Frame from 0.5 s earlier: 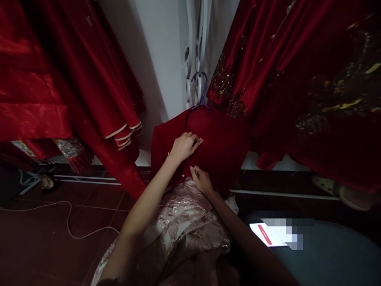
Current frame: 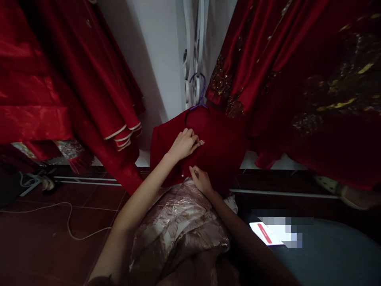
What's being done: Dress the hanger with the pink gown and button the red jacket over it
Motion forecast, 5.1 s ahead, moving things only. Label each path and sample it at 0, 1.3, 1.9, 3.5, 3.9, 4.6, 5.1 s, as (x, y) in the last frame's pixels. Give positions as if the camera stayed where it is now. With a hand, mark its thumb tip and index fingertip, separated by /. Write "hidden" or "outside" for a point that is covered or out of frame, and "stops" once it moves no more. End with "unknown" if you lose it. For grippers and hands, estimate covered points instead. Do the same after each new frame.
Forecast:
red jacket with flower clasps: (202, 156) (202, 148) (199, 132) hidden (161, 167) stops
pink brocade gown: (180, 226) (180, 226) (180, 226) (187, 211) (187, 212) (183, 216) (188, 213)
left hand: (200, 146)/(197, 142) (178, 141)/(170, 121) (173, 139)/(168, 122) unknown
right hand: (191, 170)/(194, 177) (195, 127)/(210, 124) (230, 127)/(232, 121) (241, 120)/(240, 123) (240, 124)/(238, 124) (243, 148)/(243, 151) (264, 131)/(263, 133)

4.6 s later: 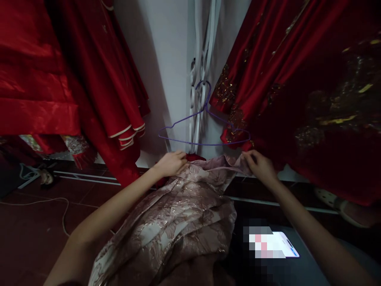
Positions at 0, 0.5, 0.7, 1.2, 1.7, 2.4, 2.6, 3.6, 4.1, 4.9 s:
red jacket with flower clasps: (193, 158) (193, 158) (193, 158) (193, 158) (193, 158) (193, 158) (193, 158) (193, 158) (164, 169) (173, 154)
pink brocade gown: (182, 218) (187, 216) (186, 216) (186, 212) (190, 214) (189, 212) (189, 212) (188, 210) (190, 211) (190, 215)
left hand: (188, 165)/(184, 166) (208, 165)/(203, 165) (208, 164)/(203, 164) (208, 165)/(202, 164) (217, 160)/(214, 162) (158, 142)/(161, 147) (158, 144)/(161, 148) (165, 138)/(168, 141) (163, 164)/(160, 164) (192, 118)/(188, 116)
right hand: (244, 156)/(244, 159) (265, 140)/(264, 143) (268, 142)/(268, 144) (271, 140)/(270, 142) (240, 123)/(237, 126) (244, 122)/(244, 129) (244, 122)/(244, 129) (241, 124)/(242, 132) (240, 124)/(240, 132) (230, 127)/(238, 137)

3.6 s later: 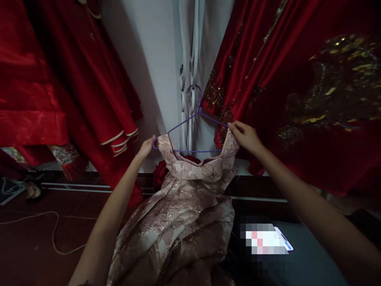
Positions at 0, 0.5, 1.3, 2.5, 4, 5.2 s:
red jacket with flower clasps: (160, 173) (159, 174) (166, 159) (160, 154) (187, 144) (193, 156)
pink brocade gown: (185, 214) (186, 215) (186, 220) (180, 233) stops
purple wire hanger: (199, 130) (199, 131) (199, 134) (194, 137) (195, 132) (194, 114)
left hand: (158, 142)/(162, 145) (158, 169)/(156, 168) (184, 122)/(180, 120) (169, 131)/(169, 128) (165, 134)/(171, 129) (187, 149)/(187, 144)
right hand: (230, 126)/(231, 133) (229, 126)/(230, 133) (220, 129)/(228, 138) (190, 143)/(190, 140) (246, 139)/(251, 134) (195, 153)/(194, 153)

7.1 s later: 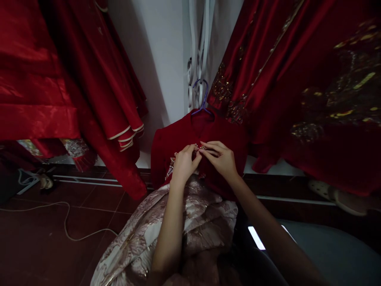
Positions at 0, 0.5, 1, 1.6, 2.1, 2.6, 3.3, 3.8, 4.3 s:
left hand: (200, 154)/(201, 153) (204, 152)/(204, 152) (200, 156)/(205, 148) (192, 160)/(195, 152) (196, 161)/(196, 154) (178, 161)/(178, 157) (180, 159)/(178, 155) (179, 158)/(178, 156) (173, 164)/(178, 161)
right hand: (203, 152)/(202, 142) (205, 151)/(202, 141) (206, 153)/(207, 142) (213, 162)/(215, 154) (223, 163)/(220, 154) (203, 163)/(199, 160) (182, 156)/(181, 153) (183, 157)/(181, 153) (194, 167)/(191, 166)

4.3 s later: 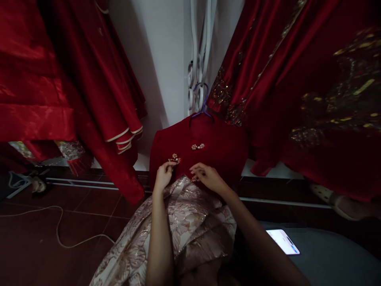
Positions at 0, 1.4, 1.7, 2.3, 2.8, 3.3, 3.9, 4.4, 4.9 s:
left hand: (173, 167)/(177, 164) (190, 181)/(190, 178) (193, 183)/(191, 169) (191, 181)/(188, 172) (191, 179)/(193, 177) (190, 180)/(190, 177) (191, 180)/(190, 178) (191, 184)/(187, 179) (192, 181)/(188, 178)
right hand: (194, 170)/(191, 170) (201, 176)/(205, 175) (195, 180)/(197, 178) (192, 173)/(195, 174) (196, 170)/(198, 170) (194, 176)/(196, 174) (193, 177)/(193, 175) (203, 171)/(202, 167) (194, 181)/(193, 176)

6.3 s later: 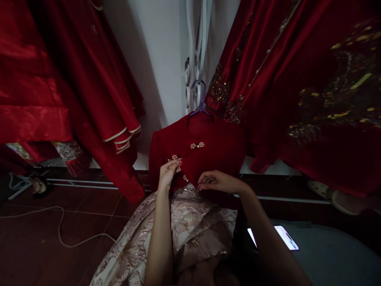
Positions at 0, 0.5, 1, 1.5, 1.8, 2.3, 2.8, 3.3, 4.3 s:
red jacket with flower clasps: (199, 156) (199, 157) (200, 159) (200, 156) (200, 148) (203, 133) (203, 142) (163, 171) (163, 171)
pink brocade gown: (183, 230) (183, 230) (183, 230) (183, 230) (183, 230) (183, 230) (183, 230) (191, 215) (187, 218)
left hand: (180, 162)/(181, 161) (194, 149)/(193, 147) (202, 147)/(200, 145) (199, 145)/(200, 144) (181, 138)/(185, 125) (157, 136)/(157, 129) (161, 153)/(159, 148) (161, 135)/(163, 132) (188, 160)/(189, 158)
right hand: (202, 189)/(199, 186) (215, 195)/(211, 193) (214, 184)/(208, 180) (197, 132)/(200, 124) (202, 135)/(219, 133) (236, 126)/(235, 132) (237, 129)/(242, 135) (240, 129)/(238, 132) (233, 159)/(231, 159)

